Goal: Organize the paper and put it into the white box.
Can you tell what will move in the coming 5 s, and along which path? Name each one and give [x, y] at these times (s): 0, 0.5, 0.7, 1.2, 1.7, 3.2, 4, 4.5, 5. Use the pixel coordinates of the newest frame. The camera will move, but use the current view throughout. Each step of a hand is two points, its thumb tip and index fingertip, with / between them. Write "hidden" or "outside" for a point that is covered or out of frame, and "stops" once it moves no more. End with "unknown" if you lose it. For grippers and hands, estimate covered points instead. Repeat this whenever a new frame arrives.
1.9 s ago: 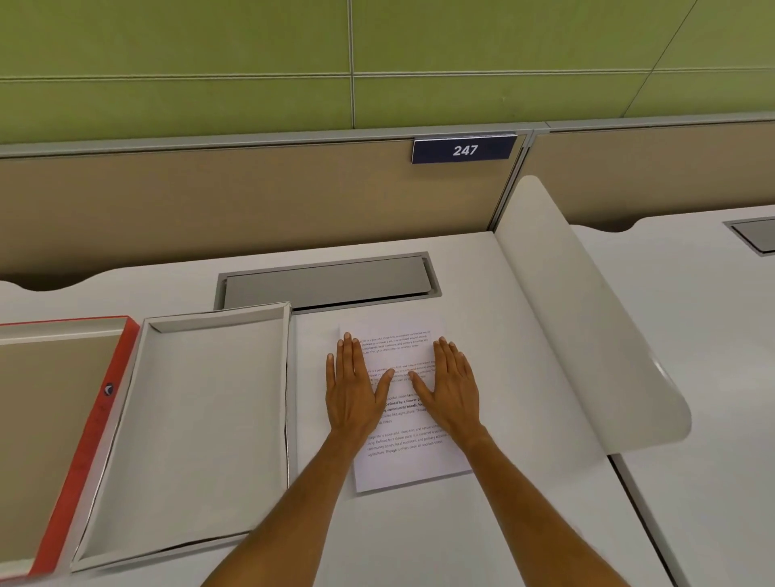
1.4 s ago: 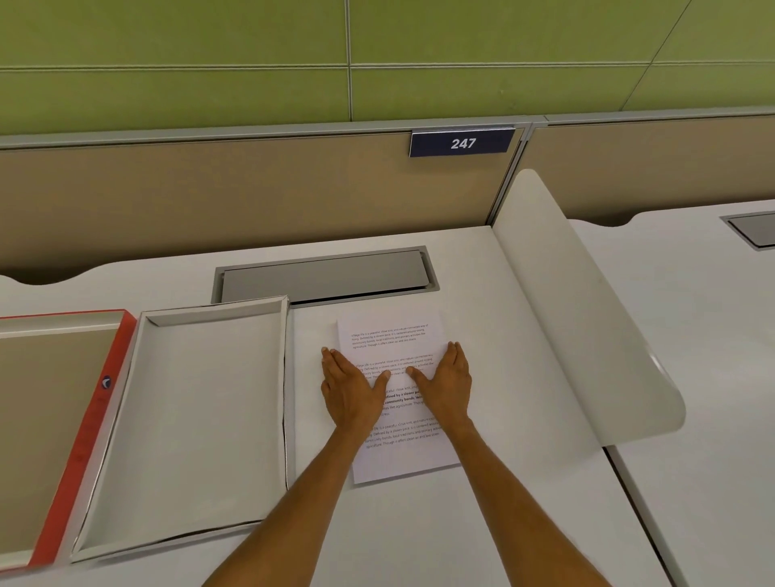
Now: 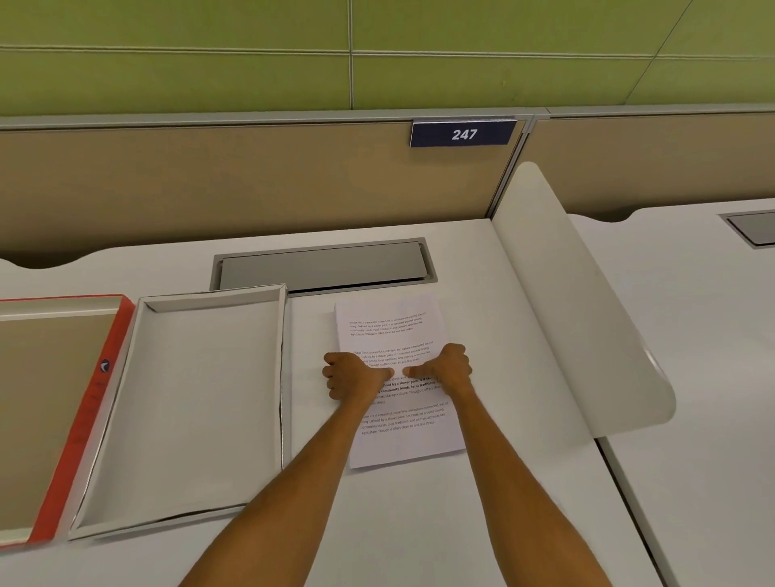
stack of printed white paper: [396, 376] [402, 371] [403, 362] [422, 322] [419, 334] [354, 361] [191, 393] [188, 388] [198, 389]
left hand: [395, 369]/[343, 361] [394, 367]/[356, 361] [392, 356]/[355, 350] [401, 333]/[360, 318] [397, 346]/[358, 320] [333, 349]/[315, 339] [170, 382]/[153, 375] [172, 380]/[155, 374] [180, 382]/[167, 377]
right hand: [402, 370]/[441, 357] [412, 373]/[435, 363] [424, 355]/[448, 343] [439, 332]/[470, 312] [433, 343]/[470, 311] [381, 350]/[402, 339] [222, 382]/[244, 366] [215, 377]/[231, 365] [227, 378]/[238, 369]

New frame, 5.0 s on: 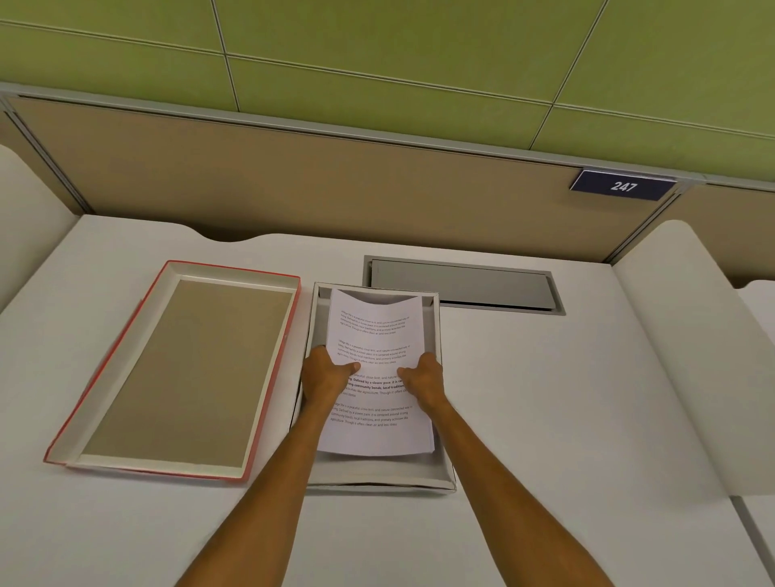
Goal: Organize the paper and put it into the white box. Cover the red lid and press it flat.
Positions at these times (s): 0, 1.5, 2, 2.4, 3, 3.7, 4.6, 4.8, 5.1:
left hand: [358, 364]/[342, 358] [356, 377]/[331, 364] [376, 427]/[369, 424] [392, 437]/[384, 429] [389, 441]/[384, 430] [375, 430]/[377, 436] [106, 392]/[85, 389] [99, 386]/[90, 386] [80, 364]/[38, 342]
right hand: [398, 369]/[409, 362] [414, 376]/[426, 373] [408, 323]/[416, 313] [375, 318]/[378, 296] [371, 329]/[374, 306] [370, 329]/[369, 297] [259, 406]/[269, 380] [260, 407]/[267, 381] [248, 385]/[270, 349]

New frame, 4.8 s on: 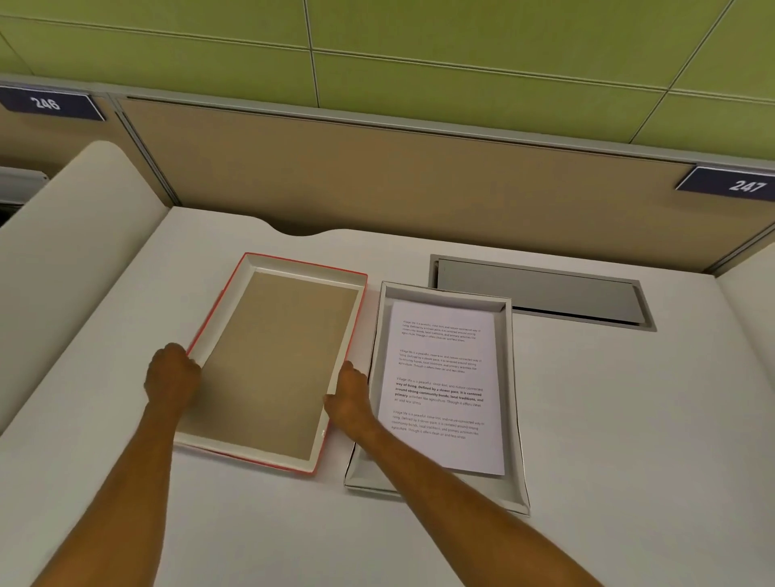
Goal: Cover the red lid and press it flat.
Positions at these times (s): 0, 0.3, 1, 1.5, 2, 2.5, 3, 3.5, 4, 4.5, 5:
red box lid: [272, 361] [260, 349] [322, 349] [347, 326] [429, 373] [439, 382] [441, 386] stops
left hand: [187, 370]/[178, 369] [175, 350]/[141, 327] [327, 328]/[271, 300] [307, 346]/[331, 371] [348, 354]/[352, 351] [373, 358]/[371, 343] [375, 362]/[370, 345] [379, 363]/[369, 344] [432, 366]/[410, 329] stops
right hand: [327, 404]/[334, 377] [320, 382]/[340, 347] [305, 291]/[316, 282] [404, 277]/[407, 260] [528, 360]/[528, 356] [533, 390]/[528, 382] [532, 393]/[525, 385] [528, 390]/[524, 381] [471, 374]/[497, 343] [464, 379]/[490, 350] [477, 377]/[499, 347]

